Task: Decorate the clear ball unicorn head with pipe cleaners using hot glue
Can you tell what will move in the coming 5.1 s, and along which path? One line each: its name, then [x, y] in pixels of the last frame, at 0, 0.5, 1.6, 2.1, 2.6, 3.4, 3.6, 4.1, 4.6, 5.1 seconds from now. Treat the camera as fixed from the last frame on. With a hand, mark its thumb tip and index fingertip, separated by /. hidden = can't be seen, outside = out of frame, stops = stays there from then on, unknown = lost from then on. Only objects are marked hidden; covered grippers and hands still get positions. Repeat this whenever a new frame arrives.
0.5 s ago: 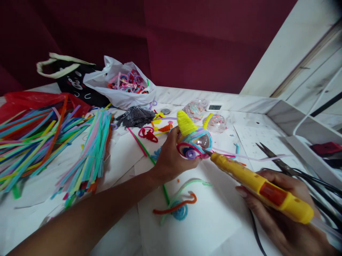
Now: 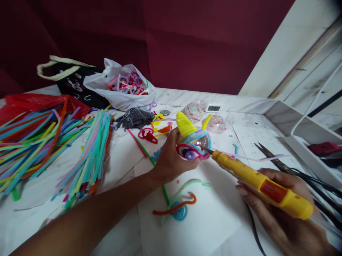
clear ball unicorn head with yellow ears: [193, 144] [186, 134] [190, 139] [194, 145] [196, 147] [197, 149] [197, 149] [198, 151] stops
yellow hot glue gun: [260, 183] [264, 180] [218, 192] stops
long pale pink pipe cleaner: [254, 159] [254, 159] [241, 151] [220, 155] [207, 159] [204, 159] [203, 159] [293, 174] [299, 176] [310, 177]
left hand: [199, 161]/[187, 133] [194, 149]/[179, 128] [199, 154]/[182, 130] [199, 161]/[185, 132] [202, 163]/[188, 132] [202, 164]/[192, 139] [203, 164]/[192, 138] [202, 164]/[193, 138] [204, 168]/[196, 140] unknown

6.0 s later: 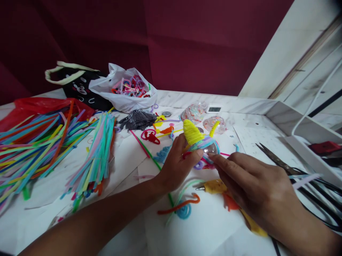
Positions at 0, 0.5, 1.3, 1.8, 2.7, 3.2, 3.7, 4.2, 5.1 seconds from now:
clear ball unicorn head with yellow ears: [203, 149] [201, 147] [202, 149] [202, 150] [202, 151] [203, 152] [204, 153] [204, 155] [192, 142]
long pale pink pipe cleaner: [304, 181] [308, 181] [306, 177] [305, 177] [309, 179] [312, 180] [309, 181] [309, 182] [260, 149]
left hand: [200, 151]/[198, 135] [198, 145]/[197, 135] [198, 146]/[198, 134] [198, 147]/[198, 133] [200, 149]/[201, 135] [209, 160]/[202, 138] [208, 160]/[203, 139] [205, 163]/[203, 141] [195, 144]/[188, 135]
right hand: [222, 172]/[213, 158] [228, 169]/[216, 159] [228, 170]/[214, 159] [227, 171]/[213, 160] [228, 170]/[214, 161] [226, 172]/[213, 159] [228, 173]/[212, 167] [227, 172]/[212, 171] [287, 223]/[271, 213]

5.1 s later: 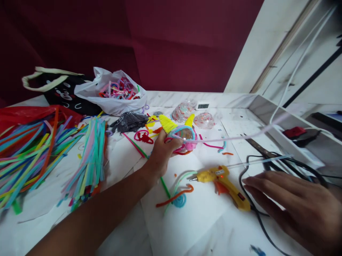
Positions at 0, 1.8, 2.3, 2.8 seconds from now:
yellow hot glue gun: [220, 178] [267, 126] hidden hidden
long pale pink pipe cleaner: [238, 138] [243, 158] [225, 166] [222, 169]
left hand: [184, 140]/[177, 132] [185, 140]/[179, 121] [188, 143]/[183, 123] [190, 146]/[184, 127]
right hand: [260, 195]/[249, 190] [249, 150]/[253, 142] unknown

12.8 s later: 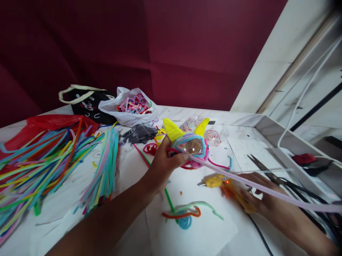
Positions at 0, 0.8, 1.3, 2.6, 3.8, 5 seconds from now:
long pale pink pipe cleaner: [259, 187] [263, 164] [263, 148] [256, 148] [256, 144] [261, 139]
left hand: [189, 155]/[184, 139] [191, 159]/[186, 143] [192, 157]/[185, 143] stops
right hand: [239, 190]/[235, 179] [223, 163]/[225, 157] [209, 153]/[217, 149] [202, 155]/[212, 150] [204, 155]/[211, 148] [206, 155]/[214, 151]

